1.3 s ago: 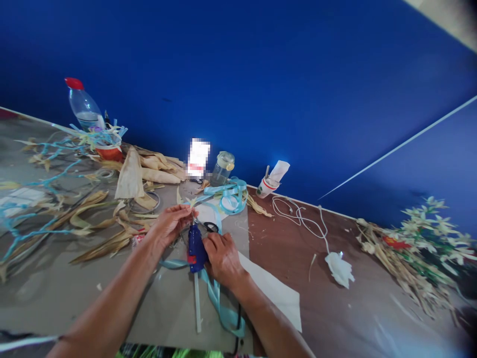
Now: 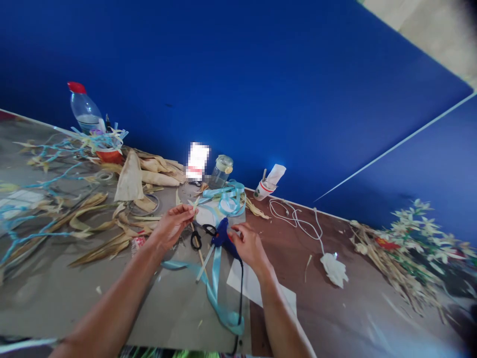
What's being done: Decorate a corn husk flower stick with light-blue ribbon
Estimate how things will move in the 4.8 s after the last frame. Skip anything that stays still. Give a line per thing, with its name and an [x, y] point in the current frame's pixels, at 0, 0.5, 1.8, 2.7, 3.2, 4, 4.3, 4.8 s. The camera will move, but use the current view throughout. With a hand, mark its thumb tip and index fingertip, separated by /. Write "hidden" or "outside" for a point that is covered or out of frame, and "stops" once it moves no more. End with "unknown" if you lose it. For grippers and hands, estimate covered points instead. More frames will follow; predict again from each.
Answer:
blue hot glue gun: [224, 237] [235, 248] stops
corn husk flower stick: [195, 205] [197, 210] [202, 210] [203, 215] stops
right hand: [233, 232]/[230, 229] [199, 218]/[199, 221] [212, 206]/[210, 210] [208, 207]/[207, 212] [206, 211]/[204, 216] [208, 211]/[204, 216] [206, 211]/[204, 216] [206, 212]/[203, 220]

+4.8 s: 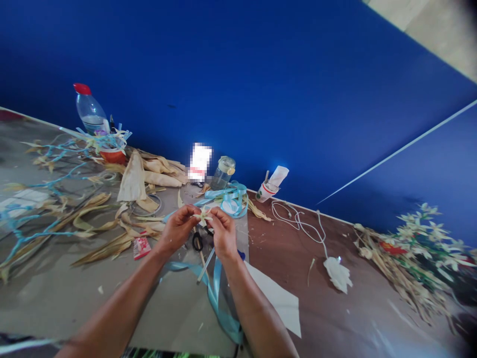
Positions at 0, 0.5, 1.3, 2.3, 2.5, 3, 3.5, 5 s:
right hand: [209, 214]/[205, 221] [227, 205]/[209, 211] [199, 217]/[202, 218] [202, 216]/[208, 219] [198, 220]/[204, 210] [201, 214]/[205, 216] [207, 212]/[208, 217] [222, 203]/[213, 205]

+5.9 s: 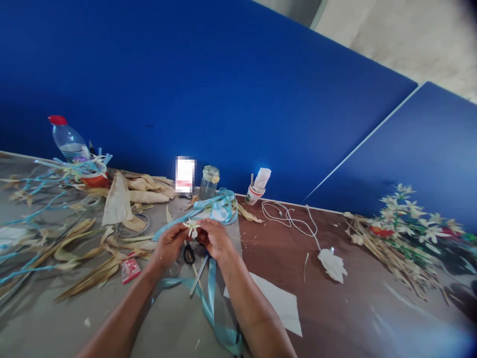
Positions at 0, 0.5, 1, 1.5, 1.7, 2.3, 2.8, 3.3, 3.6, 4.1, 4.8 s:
corn husk flower stick: [192, 228] [190, 228] [188, 228] [190, 227] [189, 225] [200, 232] [191, 231] [189, 227] [188, 224] [188, 224] [167, 210]
light-blue ribbon: [211, 287] [211, 287] [211, 287] [211, 287] [211, 287] [211, 287] [211, 287] [211, 287] [211, 287] [211, 287] [211, 234]
left hand: [191, 231]/[191, 235] [191, 230]/[191, 235] [191, 231]/[190, 233] [191, 233]/[193, 234] [189, 232]/[191, 234] [196, 238]/[198, 245] [192, 237]/[193, 241] [186, 237]/[186, 244] [185, 234]/[186, 240] [192, 232]/[193, 231] [171, 218]/[171, 220]
right hand: [197, 221]/[200, 226] [196, 227]/[195, 225] [188, 229]/[188, 229] [191, 228]/[189, 232] [186, 231]/[187, 227] [205, 217]/[202, 219] [202, 220]/[202, 224] [184, 234]/[188, 235] [187, 225]/[191, 231] [187, 225]/[191, 228] [220, 206]/[217, 197]

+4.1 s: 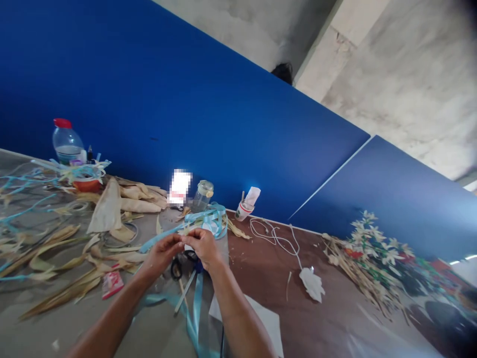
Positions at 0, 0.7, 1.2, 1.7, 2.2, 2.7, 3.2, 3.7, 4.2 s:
blue hot glue gun: [199, 265] [199, 265] [199, 265] [202, 262] [205, 260] [226, 260] [228, 265] [232, 262] [232, 262]
corn husk flower stick: [183, 236] [162, 220] [164, 221] [158, 218] [176, 224] [175, 224] [176, 224] [172, 221] [164, 221]
light-blue ribbon: [198, 301] [200, 249] [202, 240] [199, 296] [199, 296] [199, 296] [199, 296] [201, 269] [215, 230]
left hand: [186, 243]/[186, 243] [166, 229]/[165, 231] [169, 231]/[169, 234] [162, 227]/[159, 227] [178, 235]/[176, 239] [177, 235]/[177, 237] [178, 234]/[177, 238] [174, 233]/[173, 236] [168, 231]/[169, 231]
right hand: [182, 236]/[185, 240] [212, 220]/[210, 210] [221, 206]/[220, 206] [195, 258]/[192, 263] [209, 275]/[214, 253] [233, 274]/[234, 256] [229, 277]/[226, 270] [205, 267]/[208, 273] [226, 209]/[229, 213]

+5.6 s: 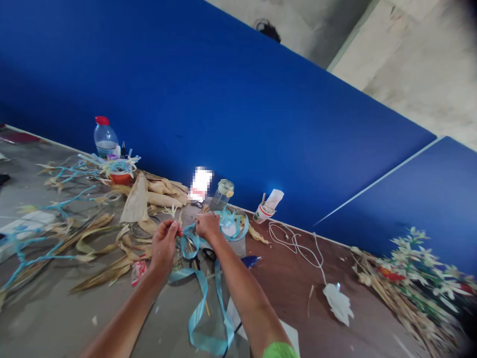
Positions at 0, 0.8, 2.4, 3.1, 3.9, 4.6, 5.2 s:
corn husk flower stick: [174, 214] [200, 220] [216, 216] [219, 220] [215, 217] [211, 215] [211, 215]
light-blue ribbon: [195, 239] [218, 239] [221, 237] [224, 241] [220, 240] [219, 245] [215, 242]
left hand: [178, 222]/[178, 225] [205, 232]/[203, 233] [218, 226]/[214, 226] [219, 231]/[218, 224] [216, 228]/[215, 220] [211, 222]/[209, 215] [212, 225]/[211, 218]
right hand: [200, 222]/[199, 223] [218, 232]/[214, 230] [223, 223]/[222, 226] [222, 224]/[221, 227] [225, 222]/[223, 221] [245, 256]/[245, 256] [242, 282]/[247, 271]

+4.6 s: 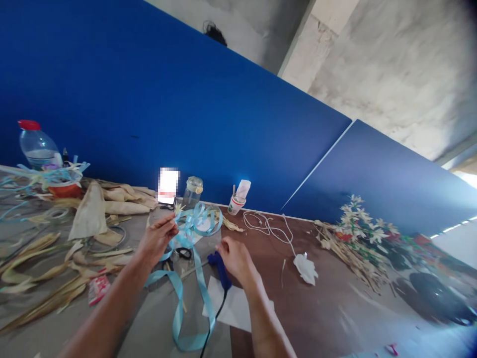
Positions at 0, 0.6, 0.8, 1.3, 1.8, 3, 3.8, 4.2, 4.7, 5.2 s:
blue hot glue gun: [219, 266] [212, 265] [212, 264] [139, 270] [184, 238] [192, 237] [189, 240] [188, 241] [186, 243] [181, 244]
right hand: [217, 247]/[217, 247] [218, 273]/[222, 262] [224, 263]/[225, 257] [213, 248]/[202, 242] [204, 246]/[195, 246] [204, 246]/[196, 246] unknown

